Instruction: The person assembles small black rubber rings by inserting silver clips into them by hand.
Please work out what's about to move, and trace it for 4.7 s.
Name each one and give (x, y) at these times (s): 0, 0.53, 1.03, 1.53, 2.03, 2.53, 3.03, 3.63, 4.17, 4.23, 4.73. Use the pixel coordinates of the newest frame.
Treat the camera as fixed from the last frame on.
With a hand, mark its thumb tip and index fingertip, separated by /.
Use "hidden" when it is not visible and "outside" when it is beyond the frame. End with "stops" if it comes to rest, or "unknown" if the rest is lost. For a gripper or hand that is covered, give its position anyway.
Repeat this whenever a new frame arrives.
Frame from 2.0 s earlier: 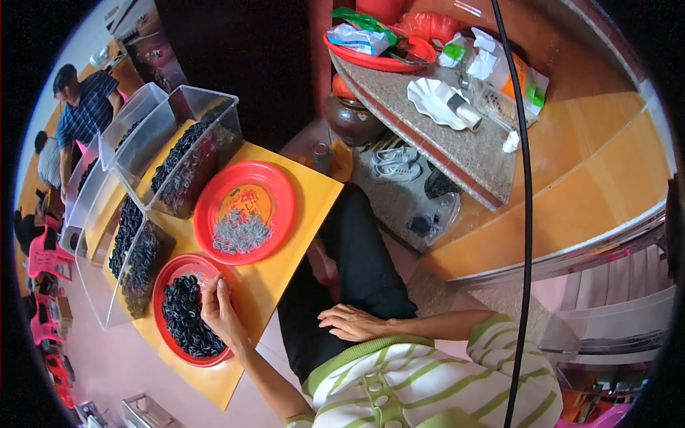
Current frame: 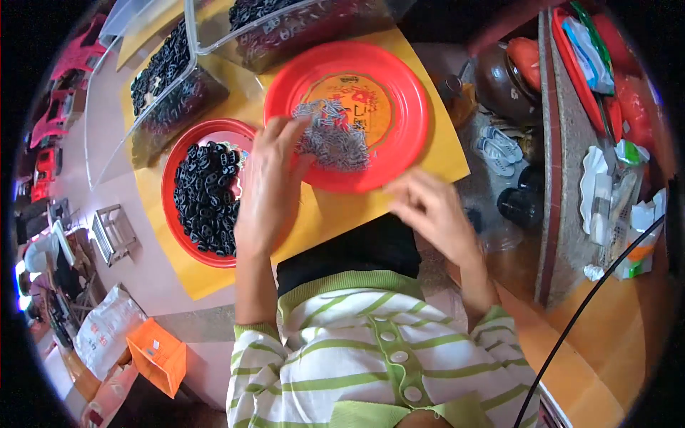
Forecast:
bunch of silver clips: (333, 137) (336, 127) (342, 119) (346, 127) (342, 130) (344, 130) (342, 139) stops
left hand: (299, 160)/(300, 123) (322, 150)/(326, 102) (333, 130)/(335, 105) (338, 131)/(341, 116) (322, 153)/(321, 124) (332, 144)/(325, 117) (309, 120)/(312, 104) (323, 167)/(327, 148) (225, 166)/(224, 152) (226, 166)/(225, 151) (248, 227)/(240, 214)
right hand: (388, 224)/(385, 210) (350, 147)/(356, 109) (350, 128)/(351, 109) (363, 132)/(358, 117) (359, 135)/(358, 101) (349, 132)/(343, 115) (367, 84)/(363, 76) (335, 91)/(334, 84) (331, 103)/(333, 98) (330, 105)/(332, 101) (303, 150)/(304, 143)

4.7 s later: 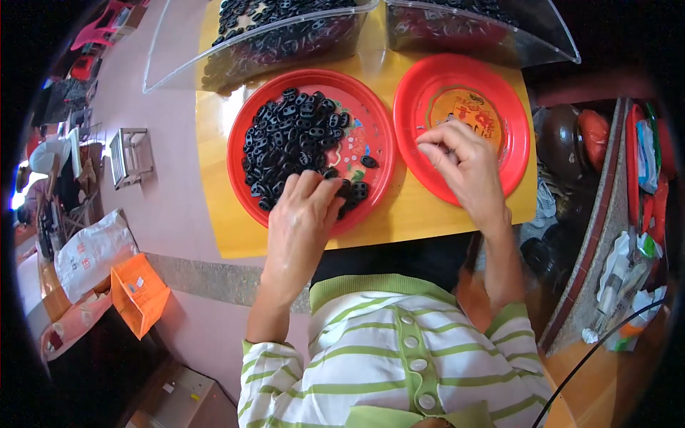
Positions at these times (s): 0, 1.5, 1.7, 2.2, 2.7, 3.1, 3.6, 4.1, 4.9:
black rubber ring: hidden hidden hidden hidden hidden hidden hidden (336, 182) (388, 176)
left hand: (335, 200)/(333, 184) (308, 192)/(284, 149) (298, 198)/(274, 157) (333, 222)/(330, 211) (326, 213)/(322, 202) (347, 213)/(344, 202) (335, 211)/(335, 199) (334, 192)/(334, 178) (385, 180)/(387, 173)
right hand: (426, 147)/(428, 141) (345, 170)/(344, 160) (352, 147)/(353, 141) (345, 152)/(347, 143) (346, 154)/(351, 145) (355, 143)/(357, 133) (333, 169)/(338, 155) (345, 176)/(344, 178) (427, 108)/(431, 101)

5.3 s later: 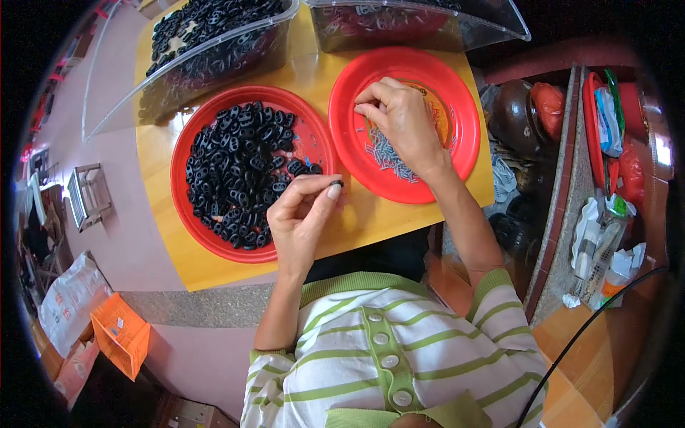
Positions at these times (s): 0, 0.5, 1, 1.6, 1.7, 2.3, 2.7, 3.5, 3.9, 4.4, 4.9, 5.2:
black rubber ring: (336, 185) (317, 176) (317, 181) (311, 181) (306, 177) (303, 181) (293, 197) (293, 204) (294, 203) (276, 201) (260, 186) (259, 176)
black rubber ring: hidden hidden hidden hidden hidden hidden hidden hidden hidden (278, 156) (277, 170) (280, 158)
small silver clip: hidden (331, 168) (325, 181) (316, 180) (312, 178) (307, 180) (299, 195) hidden hidden (284, 197) (269, 185) (271, 182)
left hand: (331, 190)/(334, 181) (309, 181)/(317, 172) (311, 188)/(317, 179) (307, 185)/(312, 178) (302, 182)/(308, 177) (299, 190)/(303, 176) (289, 202)/(293, 190) (290, 210)/(293, 199) (291, 210)/(294, 198) (274, 207)/(278, 196) (257, 193)/(259, 178) (256, 181)/(259, 169)
right hand: (359, 108)/(365, 103) (342, 165)/(343, 161) (337, 177)/(334, 172) (325, 181)/(323, 175) (325, 175)/(321, 167) (316, 183)/(320, 176) (314, 180)/(314, 178) (289, 163)/(287, 152) (286, 166)/(284, 154) (290, 159)/(284, 146) (285, 174)/(275, 157) (286, 160)/(279, 138)

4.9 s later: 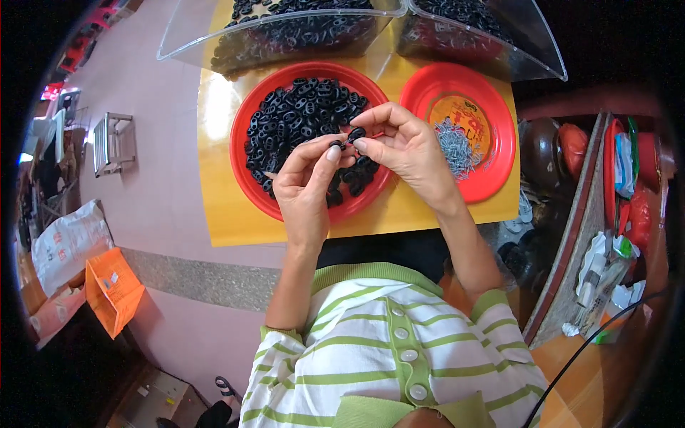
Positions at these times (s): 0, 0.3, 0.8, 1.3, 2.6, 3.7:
black rubber ring: (336, 146) (333, 138) (342, 138) (346, 139) (351, 140) (416, 85)
black rubber ring: (356, 135) (358, 127) (359, 132) (357, 135) (357, 141) (417, 85)
left hand: (332, 150)/(336, 138) (329, 142)/(334, 133) (338, 141)/(343, 136) (342, 143)/(346, 137) (335, 147)/(344, 143) (340, 151)/(340, 112)
right hand: (363, 140)/(357, 123) (365, 129)/(360, 110) (370, 135)/(363, 120) (369, 138)/(360, 123) (362, 155)/(364, 129) (427, 96)/(425, 78)

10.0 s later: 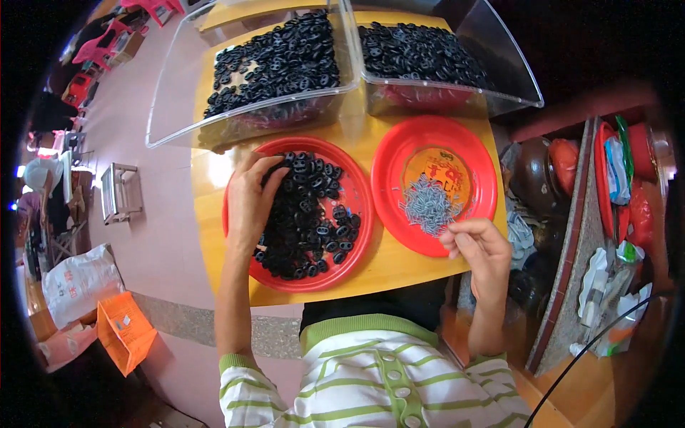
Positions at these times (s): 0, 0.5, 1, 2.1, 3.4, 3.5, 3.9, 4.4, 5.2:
left hand: (281, 170)/(277, 158) (287, 183)/(285, 174) (349, 236)/(349, 223) (395, 203)/(393, 198) (396, 210)/(396, 202) (395, 206)/(395, 202) (396, 203)/(397, 198) stops
right hand: (461, 236)/(453, 227) (418, 192)/(418, 186) (398, 186)/(403, 181) (408, 199)/(404, 196) (414, 202)/(406, 210) (415, 202)/(408, 207) (410, 205)/(409, 205) (408, 198)/(412, 194) (412, 203)/(419, 197)

